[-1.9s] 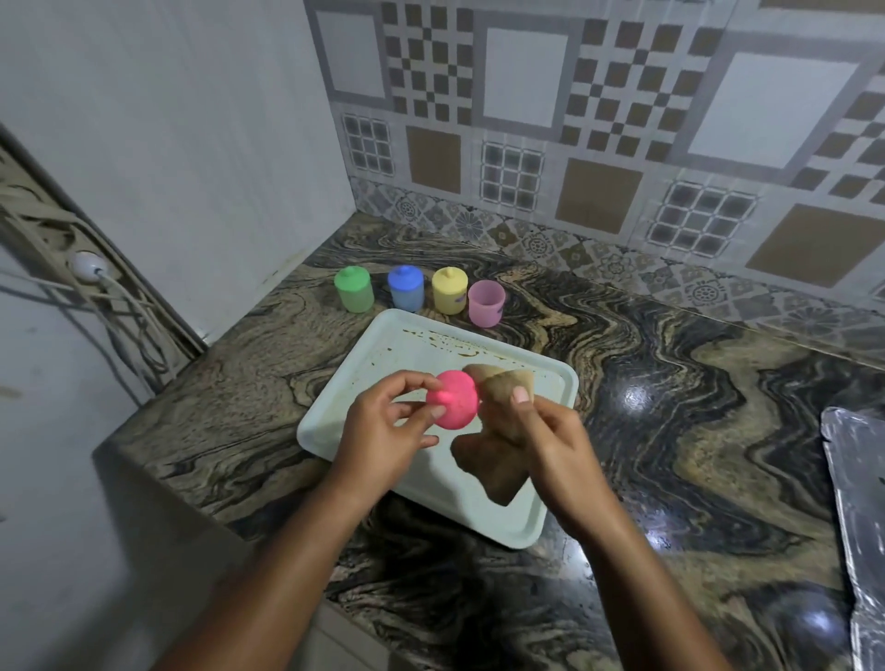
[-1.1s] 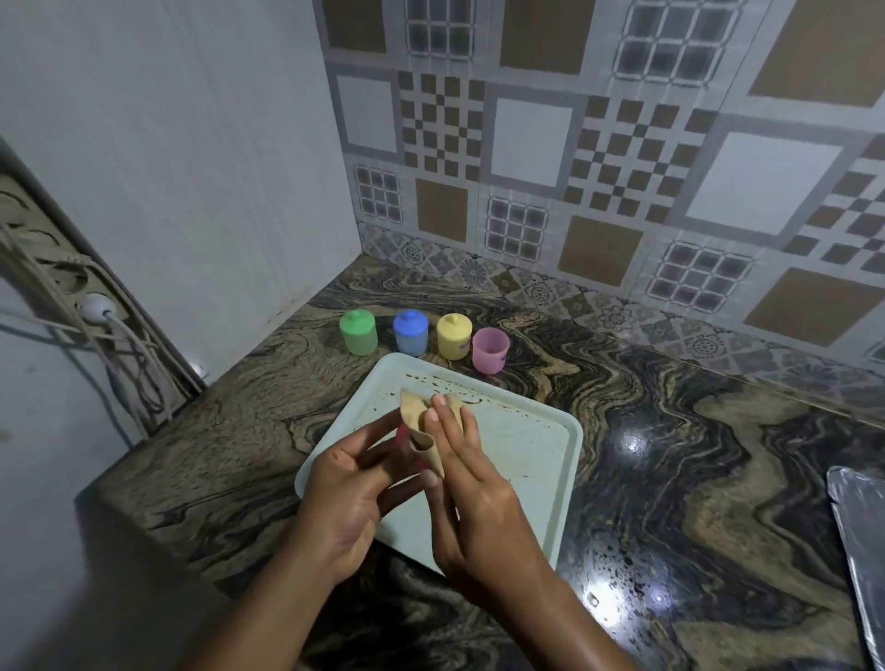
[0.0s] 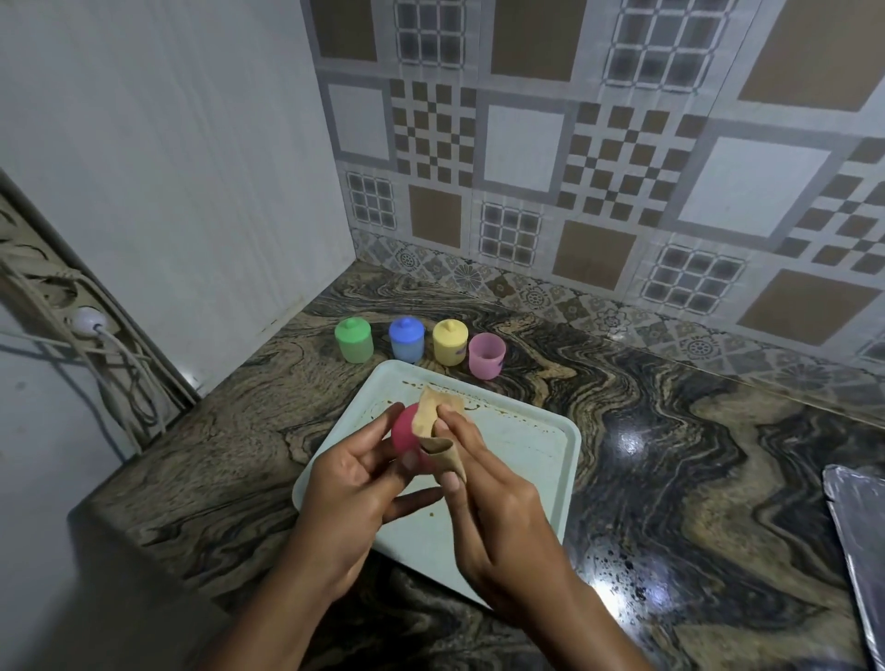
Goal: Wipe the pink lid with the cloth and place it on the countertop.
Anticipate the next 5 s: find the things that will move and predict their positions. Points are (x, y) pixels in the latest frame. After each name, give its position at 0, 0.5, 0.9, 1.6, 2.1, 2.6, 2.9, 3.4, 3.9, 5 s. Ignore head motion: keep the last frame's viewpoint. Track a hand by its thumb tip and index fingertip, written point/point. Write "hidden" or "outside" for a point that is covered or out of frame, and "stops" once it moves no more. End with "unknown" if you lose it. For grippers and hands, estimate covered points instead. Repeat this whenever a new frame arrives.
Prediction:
pink lid with knob: (408, 433) (408, 432) (409, 423) (413, 449) (418, 441) (418, 443) (422, 454) (419, 449) stops
tan cleaning cloth: (437, 432) (464, 461) (463, 474) (440, 440) (449, 486) (457, 449) (454, 438) (448, 486) (449, 464) (445, 480)
left hand: (420, 462)/(412, 409) (397, 467)/(394, 422) (383, 431)/(386, 401) (409, 473)/(410, 425) (389, 449)/(392, 421) (404, 456)/(401, 420) (402, 466)/(408, 424) (389, 445)/(397, 419) (404, 460)/(400, 426) (408, 472)/(404, 429)
right hand: (448, 467)/(432, 420) (492, 437)/(451, 465) (482, 466)/(438, 476) (448, 473)/(441, 423) (476, 439)/(435, 463) (453, 477)/(440, 427) (457, 462)/(442, 418) (466, 457)/(434, 495) (447, 490)/(433, 445) (445, 525)/(431, 464)

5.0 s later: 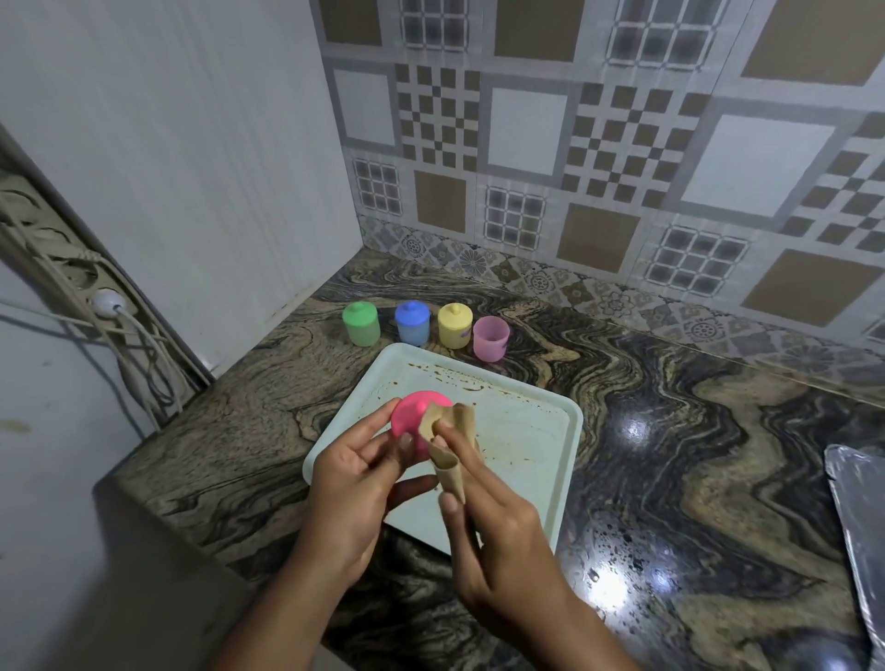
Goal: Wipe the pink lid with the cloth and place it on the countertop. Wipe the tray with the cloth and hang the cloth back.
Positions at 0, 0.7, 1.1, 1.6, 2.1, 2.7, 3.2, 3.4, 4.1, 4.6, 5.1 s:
pink lid with knob: (418, 419) (432, 429) (429, 417) (443, 439) (446, 430) (473, 393) (500, 319) (500, 324) (495, 329) stops
tan cleaning cloth: (447, 445) (475, 463) (487, 431) (490, 412) (474, 476) (491, 430) (536, 302) (532, 307) (533, 314) (529, 347) (433, 445)
left hand: (412, 441)/(408, 402) (412, 427)/(412, 407) (424, 447)/(408, 393) (431, 456)/(433, 408) (434, 447)/(434, 397) (464, 384)/(465, 377) (498, 313)/(496, 308) (497, 319)/(496, 314) (492, 324)/(484, 317) (482, 326)/(484, 328) (408, 422)/(410, 426)
right hand: (446, 487)/(433, 431) (505, 439)/(458, 473) (489, 450)/(456, 432) (492, 422)/(464, 418) (507, 438)/(469, 478) (509, 395)/(488, 444) (530, 307)/(517, 321) (527, 308)/(517, 322) (529, 314)/(515, 327) (555, 312)/(526, 320) (460, 400)/(433, 418)

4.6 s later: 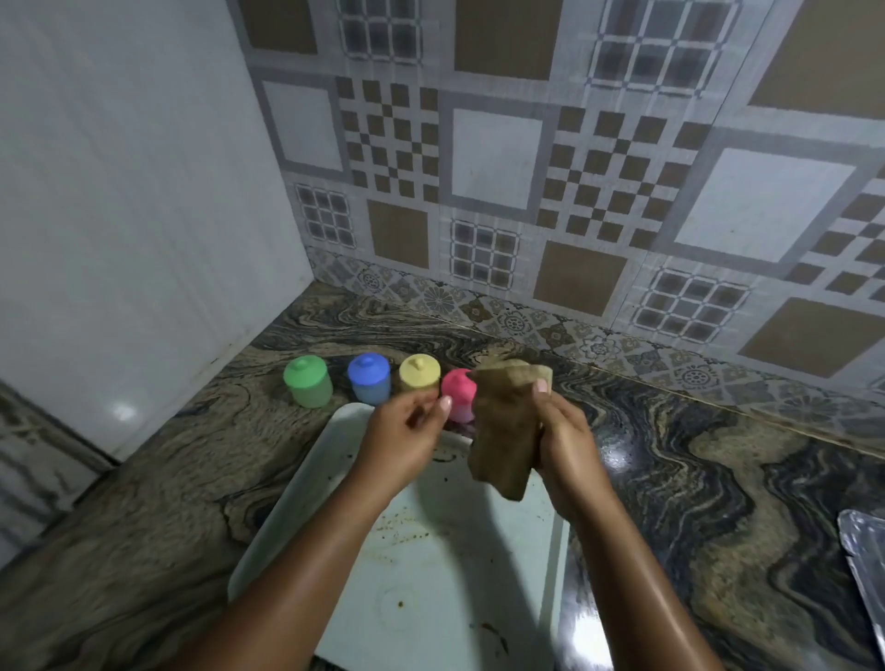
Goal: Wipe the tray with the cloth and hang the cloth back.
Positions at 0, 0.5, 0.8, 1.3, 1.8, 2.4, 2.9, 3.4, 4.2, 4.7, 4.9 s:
tan cleaning cloth: (506, 426) (387, 584) (321, 623) (346, 513) (356, 457) (335, 461) (335, 459) (295, 527) (294, 609) (468, 441) (409, 421)
left hand: (448, 398)/(450, 399) (353, 550)/(357, 552) (294, 556)/(298, 555) (326, 496)/(321, 469) (343, 451)/(340, 421) (301, 587)/(267, 494) (250, 625)/(253, 524) (263, 620)/(257, 523) (263, 647)/(251, 527) (317, 573)/(294, 475) (313, 565)/(298, 479)
right hand: (537, 381)/(501, 392) (421, 521)/(386, 543) (361, 596)/(341, 601) (381, 502)/(358, 482) (381, 457)/(366, 450) (338, 472)/(346, 419) (331, 474)/(348, 422) (297, 557)/(292, 506) (319, 596)/(300, 620) (461, 435)/(445, 446) (417, 439)/(416, 409)

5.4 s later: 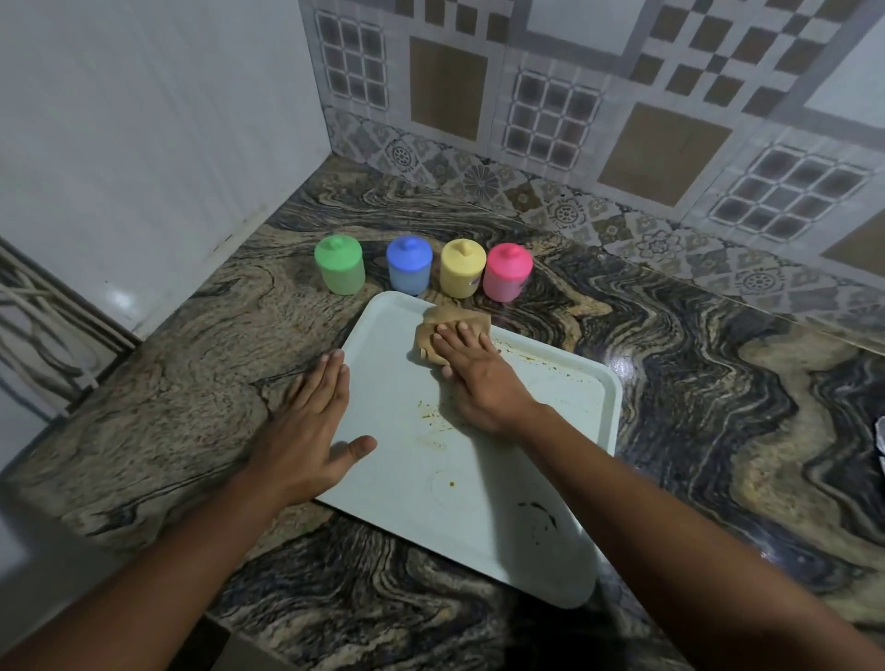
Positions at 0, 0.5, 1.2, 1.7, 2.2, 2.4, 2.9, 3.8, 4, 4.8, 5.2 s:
tan cleaning cloth: (448, 333) (408, 440) (398, 540) (532, 426) (495, 346) (496, 359) (445, 523) (553, 468) (614, 346) (567, 396) (547, 467)
left hand: (374, 436)/(346, 366) (349, 409)/(344, 363) (347, 414)/(341, 366) (377, 426)/(354, 367) (384, 423)/(350, 369) (378, 419)/(347, 370) (378, 420)/(345, 370) (376, 424)/(343, 371) stops
right hand: (447, 367)/(439, 337) (418, 480)/(398, 447) (427, 532)/(433, 574) (563, 417)/(539, 440) (502, 379)/(499, 345) (501, 392)/(491, 360) (469, 558)/(440, 524) (582, 448)/(557, 470) (611, 365)/(606, 339) (555, 445)/(562, 402) (551, 521)/(547, 477)

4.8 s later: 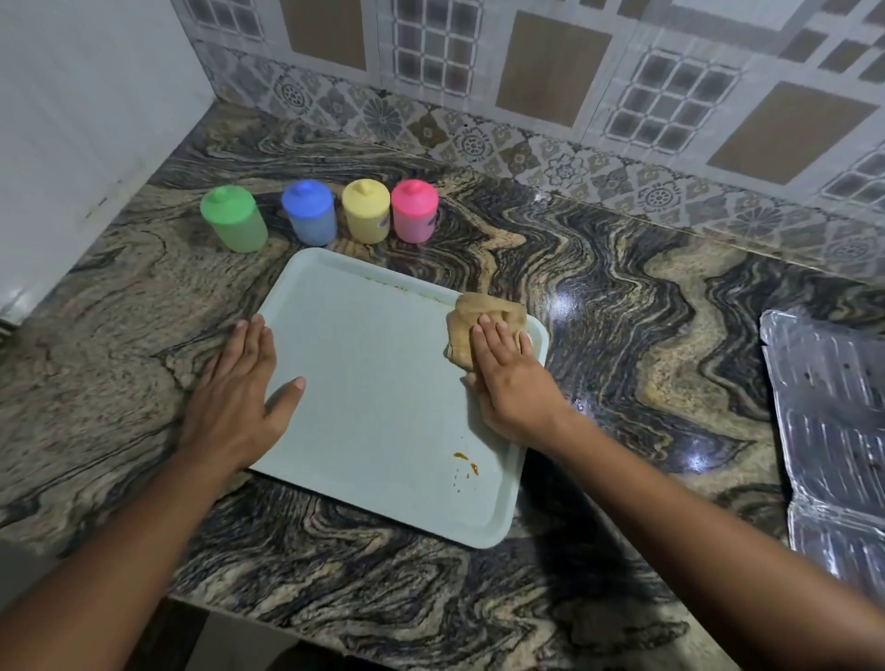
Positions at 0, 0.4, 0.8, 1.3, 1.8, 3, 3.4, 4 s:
tan cleaning cloth: (481, 327) (468, 396) (433, 500) (416, 579) (472, 319) (380, 299) (473, 308) (496, 326)
left hand: (295, 380)/(261, 330) (298, 379)/(264, 328) (298, 382)/(264, 330) (293, 408)/(250, 355) (277, 405)/(246, 353) (277, 417)/(240, 359) stops
right hand: (471, 373)/(480, 334) (475, 444)/(470, 405) (441, 557)/(427, 497) (439, 548)/(416, 545) (470, 332)/(458, 304) (380, 326)/(374, 298) (470, 331)/(462, 317) (500, 357)/(498, 351)

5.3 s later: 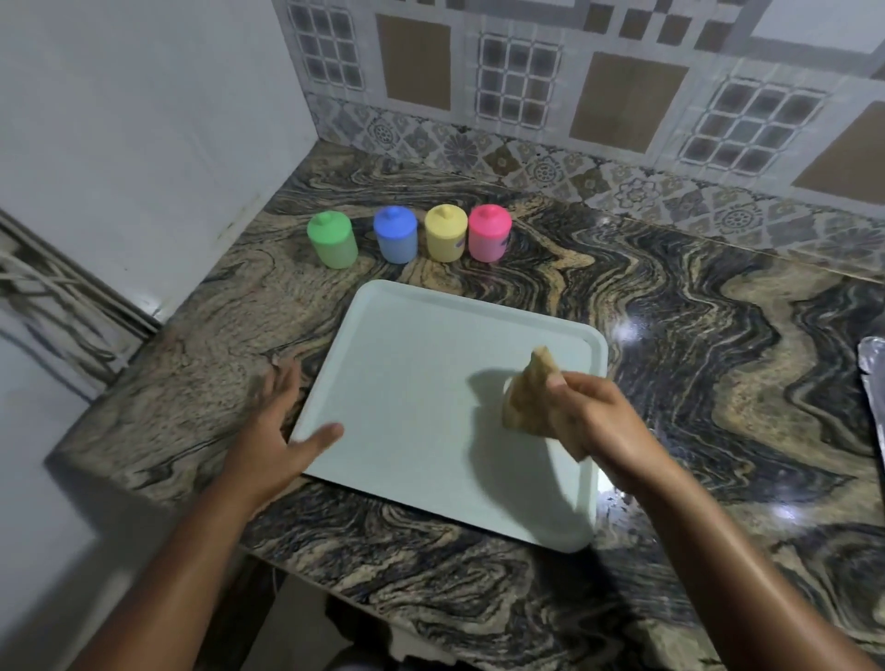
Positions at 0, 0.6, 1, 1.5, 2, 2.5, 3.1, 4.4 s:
tan cleaning cloth: (534, 396) (374, 304) (328, 407) (345, 443) (480, 479) (547, 496) (529, 485) (385, 354)
left hand: (344, 421)/(299, 361) (329, 470)/(303, 396) (324, 472)/(305, 408) (313, 469)/(299, 401) (314, 468)/(299, 402) (313, 469)/(300, 404) (319, 476)/(301, 409) (391, 323)/(388, 315)
right hand: (547, 365)/(532, 407) (370, 349)/(362, 309) (343, 449)/(322, 419) (363, 479)/(339, 451) (499, 528)/(470, 490) (573, 545)/(549, 519) (546, 496)/(531, 492) (414, 343)/(424, 296)

